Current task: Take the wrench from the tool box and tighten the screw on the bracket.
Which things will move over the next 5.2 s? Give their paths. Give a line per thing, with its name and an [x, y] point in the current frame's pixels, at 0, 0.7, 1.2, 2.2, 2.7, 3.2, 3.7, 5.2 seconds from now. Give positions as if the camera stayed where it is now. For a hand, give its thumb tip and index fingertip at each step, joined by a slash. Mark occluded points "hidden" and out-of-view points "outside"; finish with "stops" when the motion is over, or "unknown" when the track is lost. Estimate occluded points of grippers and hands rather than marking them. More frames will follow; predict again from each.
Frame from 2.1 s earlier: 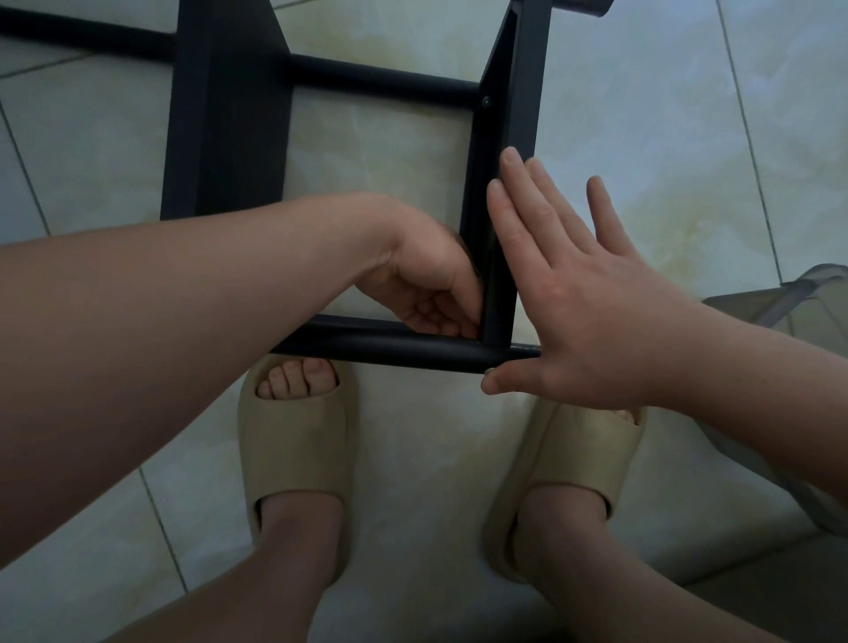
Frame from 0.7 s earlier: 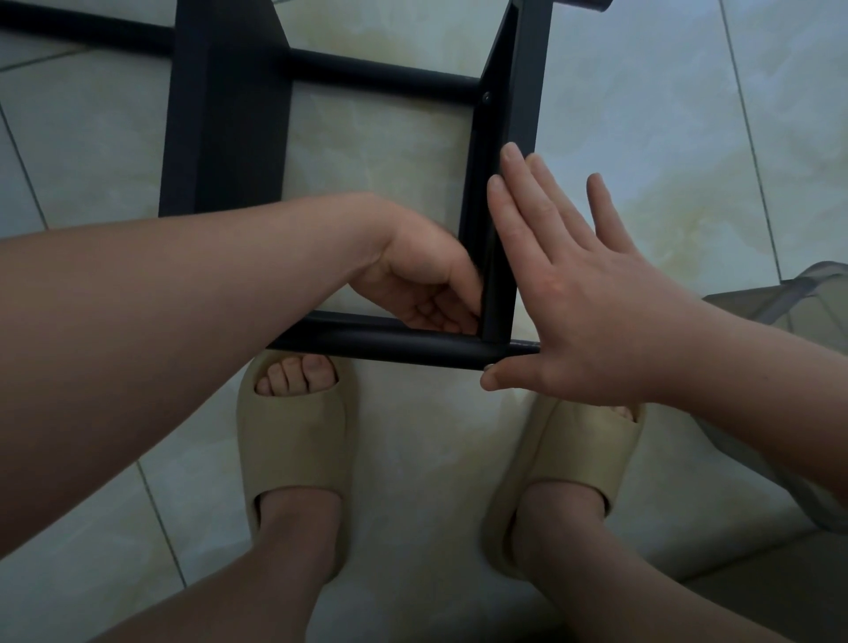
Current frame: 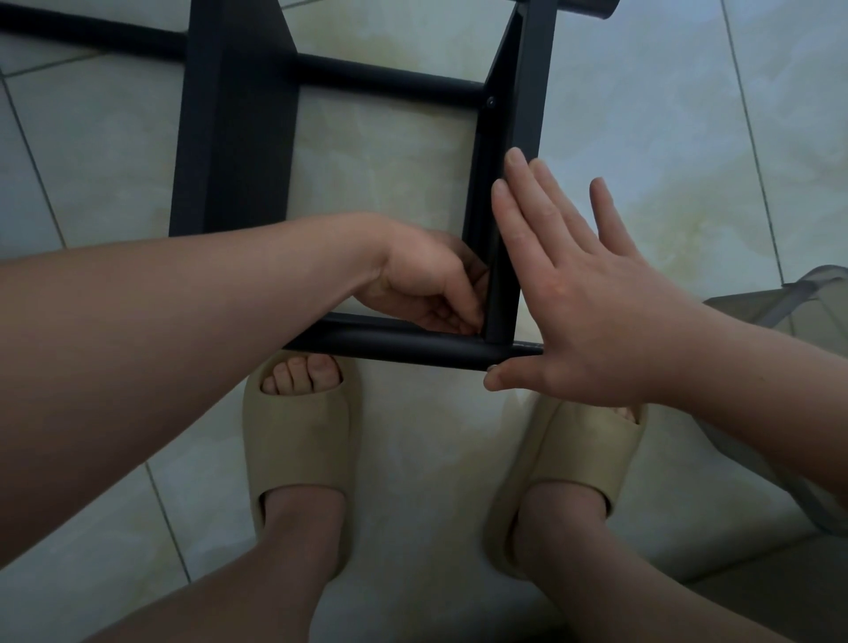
left hand: [473, 329]/[498, 317] [477, 321]/[489, 324] [472, 327]/[489, 328] [477, 323]/[487, 328] [473, 325]/[492, 326] [480, 326]/[494, 336] [479, 325]/[492, 335] [473, 331]/[486, 330]

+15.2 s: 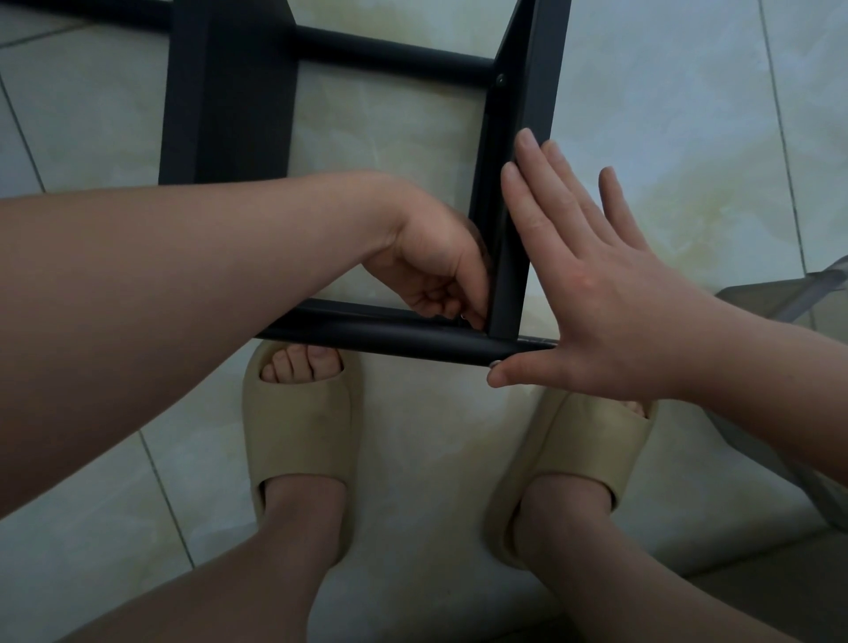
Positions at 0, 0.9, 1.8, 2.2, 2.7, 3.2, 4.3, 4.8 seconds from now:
small silver wrench: hidden hidden hidden hidden [724, 353] [724, 353] [801, 323] hidden
left hand: [472, 322]/[482, 321] [473, 323]/[483, 320] [438, 209]/[374, 261] [393, 251]/[360, 251] [708, 262]/[666, 87] [833, 388]/[806, 289] [785, 330]/[730, 305] unknown
right hand: [477, 375]/[505, 167] [478, 376]/[506, 169] [546, 248]/[549, 45] [541, 220]/[524, 76] outside outside [801, 341]/[784, 320] unknown

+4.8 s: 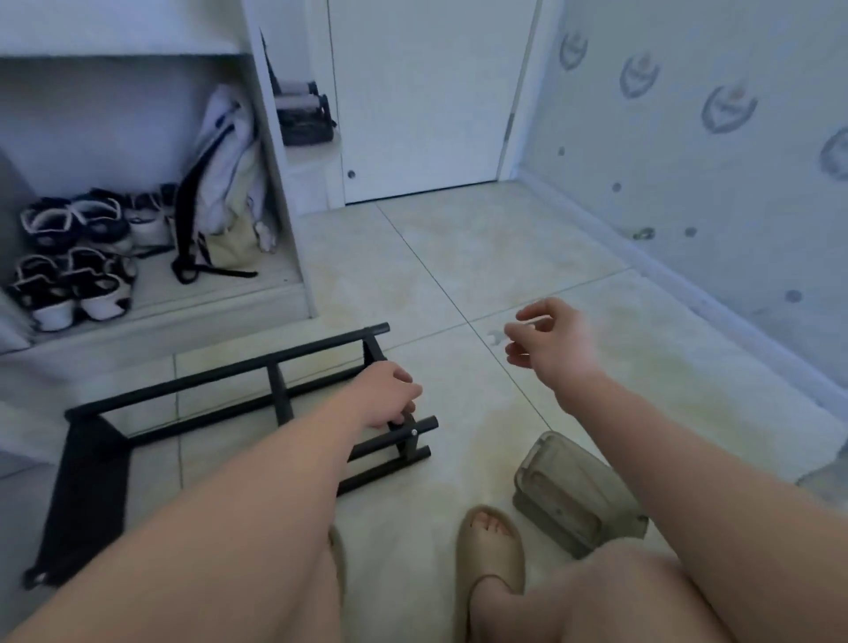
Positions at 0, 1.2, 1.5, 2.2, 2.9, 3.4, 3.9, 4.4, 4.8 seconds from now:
small silver wrench: [502, 337] [423, 390] [395, 378] [365, 372] [379, 439] [387, 478] [389, 466] [406, 453] [408, 452]
black shelf rack: [280, 402] [280, 402] [280, 402] [280, 402] [280, 410] [295, 417] stops
left hand: [417, 388]/[412, 385] [406, 408]/[408, 402] [395, 380]/[400, 392] [365, 368]/[365, 370] [374, 428]/[376, 432] [384, 464]/[384, 479] [386, 452]/[384, 458] [403, 446]/[404, 450] [406, 446]/[407, 448]
right hand: [511, 330]/[519, 326] [422, 384]/[428, 387] [416, 385]/[414, 391] [405, 388]/[404, 380] [389, 437]/[373, 380] [393, 464]/[398, 403] [398, 484]/[398, 412] stops

